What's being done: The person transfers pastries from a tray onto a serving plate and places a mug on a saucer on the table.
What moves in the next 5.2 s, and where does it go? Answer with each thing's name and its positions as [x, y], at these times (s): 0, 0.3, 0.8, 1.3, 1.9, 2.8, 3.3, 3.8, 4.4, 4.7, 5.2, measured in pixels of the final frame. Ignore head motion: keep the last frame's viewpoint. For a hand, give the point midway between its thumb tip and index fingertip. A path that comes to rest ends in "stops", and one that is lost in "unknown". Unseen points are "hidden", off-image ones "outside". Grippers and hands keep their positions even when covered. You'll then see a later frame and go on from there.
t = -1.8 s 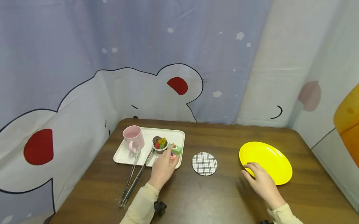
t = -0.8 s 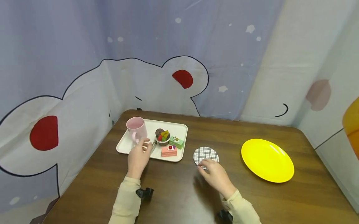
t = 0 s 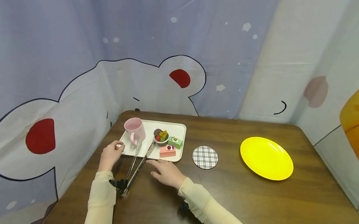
metal tongs: [135, 169] [135, 169] [136, 167] [147, 166] [155, 161] [183, 153] [187, 158] [189, 158] [206, 150] [230, 154] [257, 158]
pink cake slice: [168, 151] [168, 151] [168, 151] [168, 151] [168, 151] [168, 151] [168, 151] [167, 150] [186, 138] [211, 138] [240, 139]
left hand: [123, 144] [125, 147] [127, 151] stops
right hand: [148, 166] [140, 171] [135, 173] [147, 174] [156, 166] [186, 160] [192, 160] [191, 161] [212, 157] [234, 161] [261, 166]

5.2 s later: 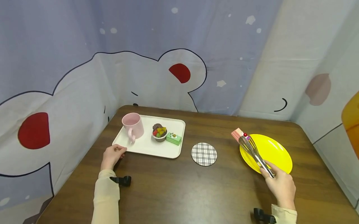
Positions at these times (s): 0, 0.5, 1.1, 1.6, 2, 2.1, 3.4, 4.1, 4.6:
metal tongs: [257, 157] [270, 162] [274, 164] [276, 162] [261, 154] [252, 154] [196, 146] stops
pink cake slice: [241, 137] [254, 144] stops
right hand: [260, 164] [272, 169] [276, 171] [277, 169] [263, 162] [252, 161] [200, 151] [195, 152] [198, 150]

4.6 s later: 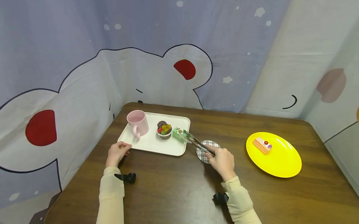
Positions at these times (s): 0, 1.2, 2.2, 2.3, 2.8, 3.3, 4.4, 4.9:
metal tongs: [199, 144] [233, 135] [272, 158] [274, 160] [285, 171] [281, 174] [271, 163] [263, 160]
green cake slice: [181, 134] [212, 120] [249, 137] [250, 139] [259, 148] [259, 151] stops
right hand: [203, 148] [237, 142] [275, 164] [276, 167] [290, 178] [286, 181] [273, 172] [265, 168]

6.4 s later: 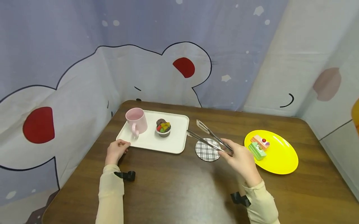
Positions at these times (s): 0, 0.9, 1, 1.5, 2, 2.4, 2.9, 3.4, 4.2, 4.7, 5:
metal tongs: [212, 139] [190, 138] [188, 138] [183, 139] [182, 139] [182, 138] [181, 137] [179, 136] [183, 137] [200, 138] [209, 137]
chocolate fruit cupcake: [163, 128] [163, 128] [163, 128] [163, 128] [163, 128] [163, 128] [163, 128] [163, 128] [168, 127] [185, 127] [194, 125]
right hand: [217, 145] [194, 145] [192, 145] [187, 145] [187, 140] [186, 139] [183, 137] [178, 136] [183, 142] [200, 145] [209, 143]

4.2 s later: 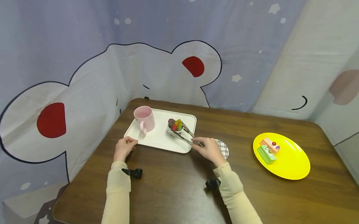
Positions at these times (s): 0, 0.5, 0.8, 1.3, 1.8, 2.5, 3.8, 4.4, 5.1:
metal tongs: [190, 137] [207, 138] [217, 137] [238, 136] [259, 139] [292, 147] [302, 165] [303, 168] [305, 167]
chocolate fruit cupcake: [176, 126] [192, 127] [202, 125] [224, 121] [246, 123] [283, 129] [294, 144] [292, 145] [291, 145]
right hand: [190, 142] [207, 146] [217, 144] [237, 143] [257, 147] [288, 154] [303, 167] [303, 169] [305, 168]

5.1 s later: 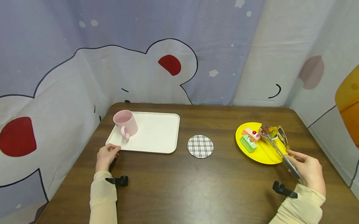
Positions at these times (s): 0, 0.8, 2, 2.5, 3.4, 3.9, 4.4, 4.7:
metal tongs: [283, 152] [285, 147] [230, 126] [199, 131] [165, 148] [159, 152] [157, 160] [155, 160]
right hand: [283, 152] [282, 146] [230, 136] [204, 142] [167, 153] [157, 156] [153, 158] [154, 157]

